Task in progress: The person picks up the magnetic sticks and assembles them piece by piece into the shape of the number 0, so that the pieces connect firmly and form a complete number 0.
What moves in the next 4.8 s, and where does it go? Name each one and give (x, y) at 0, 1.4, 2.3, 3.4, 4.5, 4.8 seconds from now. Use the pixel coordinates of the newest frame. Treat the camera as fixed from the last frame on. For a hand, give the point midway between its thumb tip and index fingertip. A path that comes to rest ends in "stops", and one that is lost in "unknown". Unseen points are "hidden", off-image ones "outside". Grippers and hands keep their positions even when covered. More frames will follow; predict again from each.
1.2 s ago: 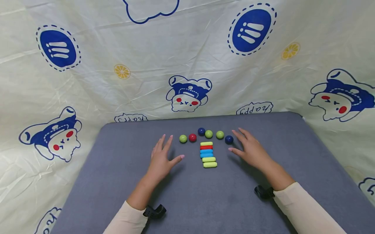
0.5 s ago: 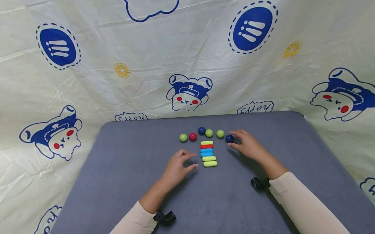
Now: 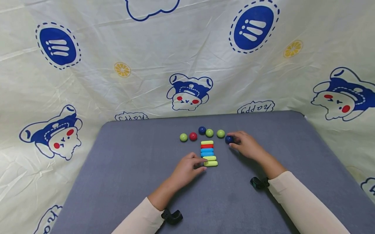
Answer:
dark blue magnetic ball: (229, 139) (225, 162) (219, 168) stops
left hand: (213, 165) (212, 166) (212, 167) (210, 163) (193, 137) (193, 142)
right hand: (234, 139) (229, 160) (225, 166) stops

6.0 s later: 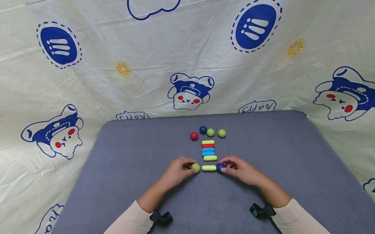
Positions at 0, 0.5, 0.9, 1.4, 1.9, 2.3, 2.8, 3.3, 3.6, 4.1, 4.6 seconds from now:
yellow-green magnetic stick: (210, 158) (210, 158) (210, 158) (210, 158) (211, 159) (212, 159) (212, 158) (199, 155) (192, 157) (188, 166) (194, 175)
left hand: (204, 166) (206, 167) (206, 167) (211, 158) (216, 156) (217, 158) (216, 158) (204, 155) (197, 156) (195, 168) (201, 176)

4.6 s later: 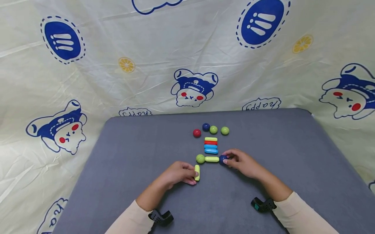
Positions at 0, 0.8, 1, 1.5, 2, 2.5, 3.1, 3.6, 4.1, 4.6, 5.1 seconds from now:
red magnetic ball: (197, 133) (197, 133) (197, 133) (197, 133) (197, 133) (197, 133) (197, 133) (197, 133) (193, 136) (189, 149) (188, 165)
left hand: (204, 173) (208, 171) (208, 171) (208, 170) (208, 168) (199, 151) (202, 132) (207, 132) (202, 136) (198, 147) (196, 164)

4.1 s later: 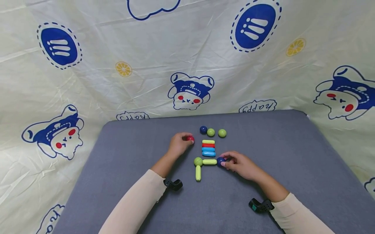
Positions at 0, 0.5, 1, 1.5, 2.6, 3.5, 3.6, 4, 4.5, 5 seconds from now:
red magnetic ball: (190, 139) (187, 151) (185, 167) (193, 188) (198, 186) stops
left hand: (199, 138) (196, 150) (193, 166) (201, 185) (206, 184) stops
right hand: (226, 160) (227, 159) (226, 159) (227, 159) (226, 159) (226, 156) (225, 155) (222, 153) (217, 153) (218, 153)

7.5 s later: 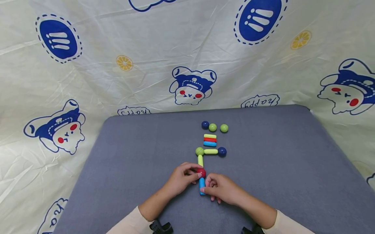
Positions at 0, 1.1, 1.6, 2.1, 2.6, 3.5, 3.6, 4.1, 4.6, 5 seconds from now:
dark blue magnetic ball: (205, 125) (205, 125) (205, 125) (205, 125) (200, 127) (188, 144) (188, 147) (187, 165) (192, 183) (198, 200)
left hand: (208, 171) (207, 168) (203, 136) (210, 123) (209, 127) (198, 143) (197, 145) (195, 164) (200, 183) (206, 200)
right hand: (210, 188) (230, 149) stops

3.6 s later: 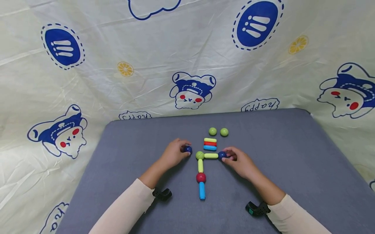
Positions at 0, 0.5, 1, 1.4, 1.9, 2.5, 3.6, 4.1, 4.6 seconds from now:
dark blue magnetic ball: (187, 150) (187, 169) (191, 187) (197, 204) (203, 206) (202, 204) stops
left hand: (197, 149) (195, 168) (200, 186) (206, 204) (212, 204) (212, 203) stops
right hand: (229, 154) (228, 154) (229, 154) (229, 154) (228, 154) (229, 153) (220, 146) stops

